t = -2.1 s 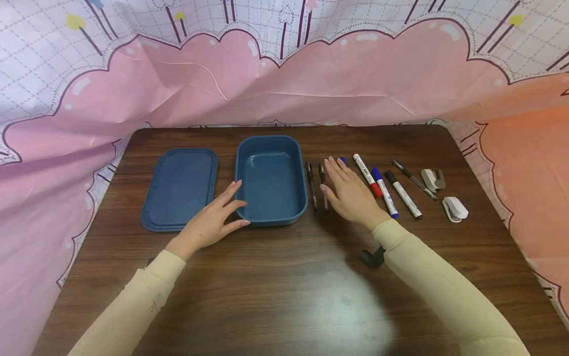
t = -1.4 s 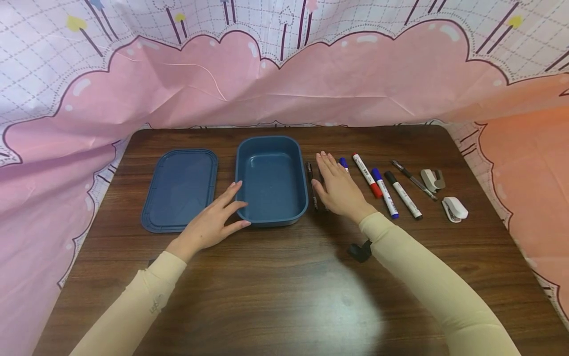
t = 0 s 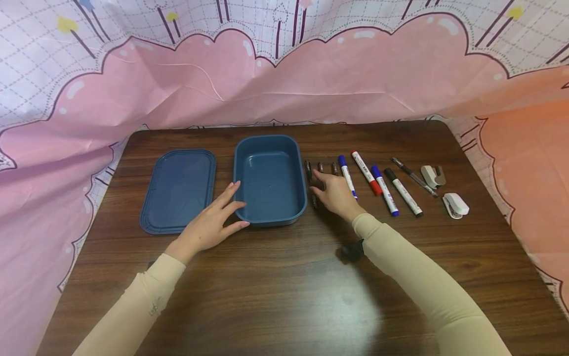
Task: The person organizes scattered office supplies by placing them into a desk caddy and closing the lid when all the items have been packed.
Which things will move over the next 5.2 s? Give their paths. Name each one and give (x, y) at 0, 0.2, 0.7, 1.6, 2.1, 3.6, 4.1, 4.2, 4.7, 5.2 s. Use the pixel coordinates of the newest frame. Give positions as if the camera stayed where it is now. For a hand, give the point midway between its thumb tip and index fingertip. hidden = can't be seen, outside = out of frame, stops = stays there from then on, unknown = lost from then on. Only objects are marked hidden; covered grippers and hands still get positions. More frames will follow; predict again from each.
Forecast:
black gel pen: (311, 184) (312, 184) (312, 183) (318, 173) (311, 160) (258, 170) (253, 184) (247, 190) stops
right hand: (315, 179) (315, 180) (314, 183) (321, 172) (315, 162) (262, 173) (258, 187) (256, 189) (254, 188) (254, 183)

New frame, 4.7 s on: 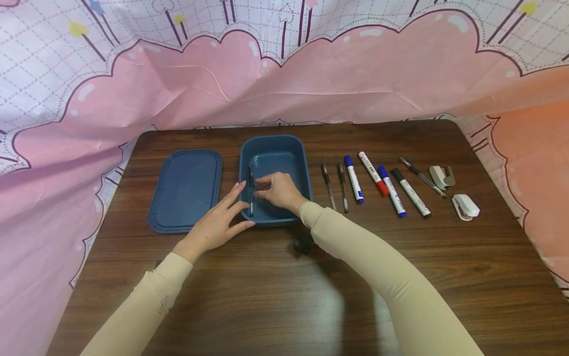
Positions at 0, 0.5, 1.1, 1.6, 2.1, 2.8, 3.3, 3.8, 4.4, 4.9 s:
right hand: (259, 188) (259, 183) (258, 182) (269, 164) (301, 144) (333, 148) (335, 157) (338, 165) (329, 172) (328, 175)

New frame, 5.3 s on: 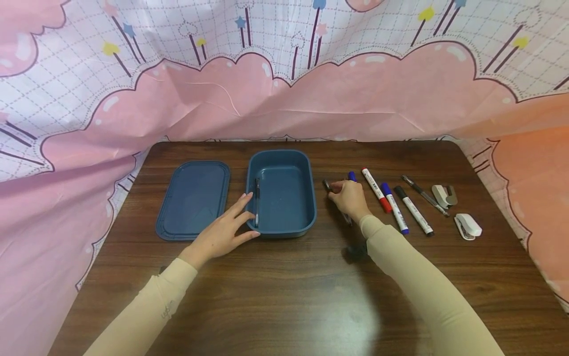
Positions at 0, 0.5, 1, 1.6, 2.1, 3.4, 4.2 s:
black gel pen: (336, 202) (339, 198) (333, 190) (324, 182) (308, 176) (279, 182) (275, 199)
right hand: (332, 189) (336, 186) (330, 177) (319, 169) (303, 163) (274, 170) (271, 187)

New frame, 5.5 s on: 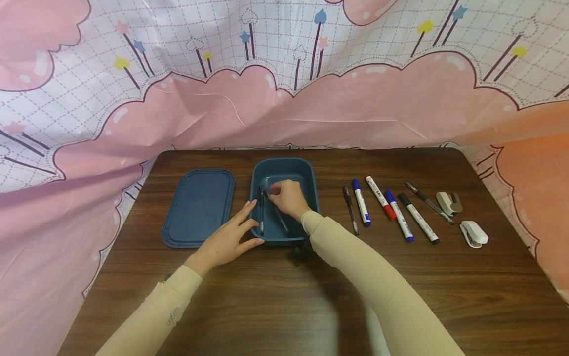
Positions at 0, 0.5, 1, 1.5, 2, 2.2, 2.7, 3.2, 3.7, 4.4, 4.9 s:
right hand: (273, 191) (277, 179) (296, 160) (318, 142) (347, 139) (350, 146) (354, 167) (351, 185) (350, 194) stops

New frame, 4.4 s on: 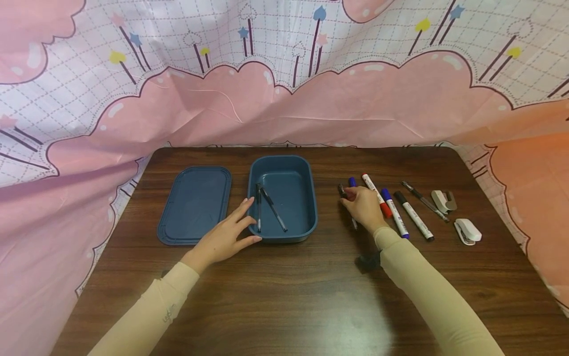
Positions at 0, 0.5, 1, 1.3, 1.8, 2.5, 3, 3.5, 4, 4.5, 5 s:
black gel pen: (349, 207) (350, 206) (352, 202) (346, 190) (327, 175) (289, 178) (280, 190) (275, 202) (275, 207) stops
right hand: (346, 194) (347, 195) (349, 189) (343, 177) (324, 161) (286, 166) (277, 179) (271, 192) (271, 196) (270, 192) (273, 186)

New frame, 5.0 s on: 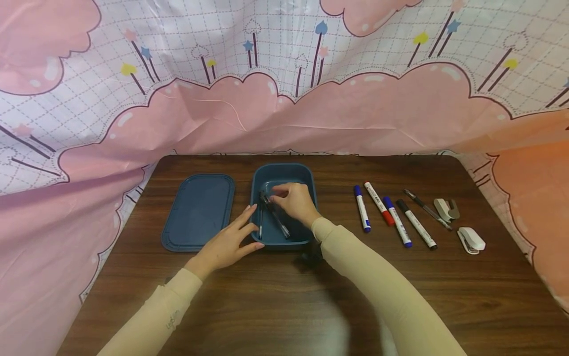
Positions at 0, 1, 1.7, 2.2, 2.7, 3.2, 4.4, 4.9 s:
white marker with blue cap: (362, 209) (362, 209) (362, 209) (362, 209) (362, 210) (361, 208) (355, 192) (338, 179)
right hand: (276, 193) (349, 168) (360, 180) (363, 196) (360, 202) (362, 202) (355, 184) (339, 172)

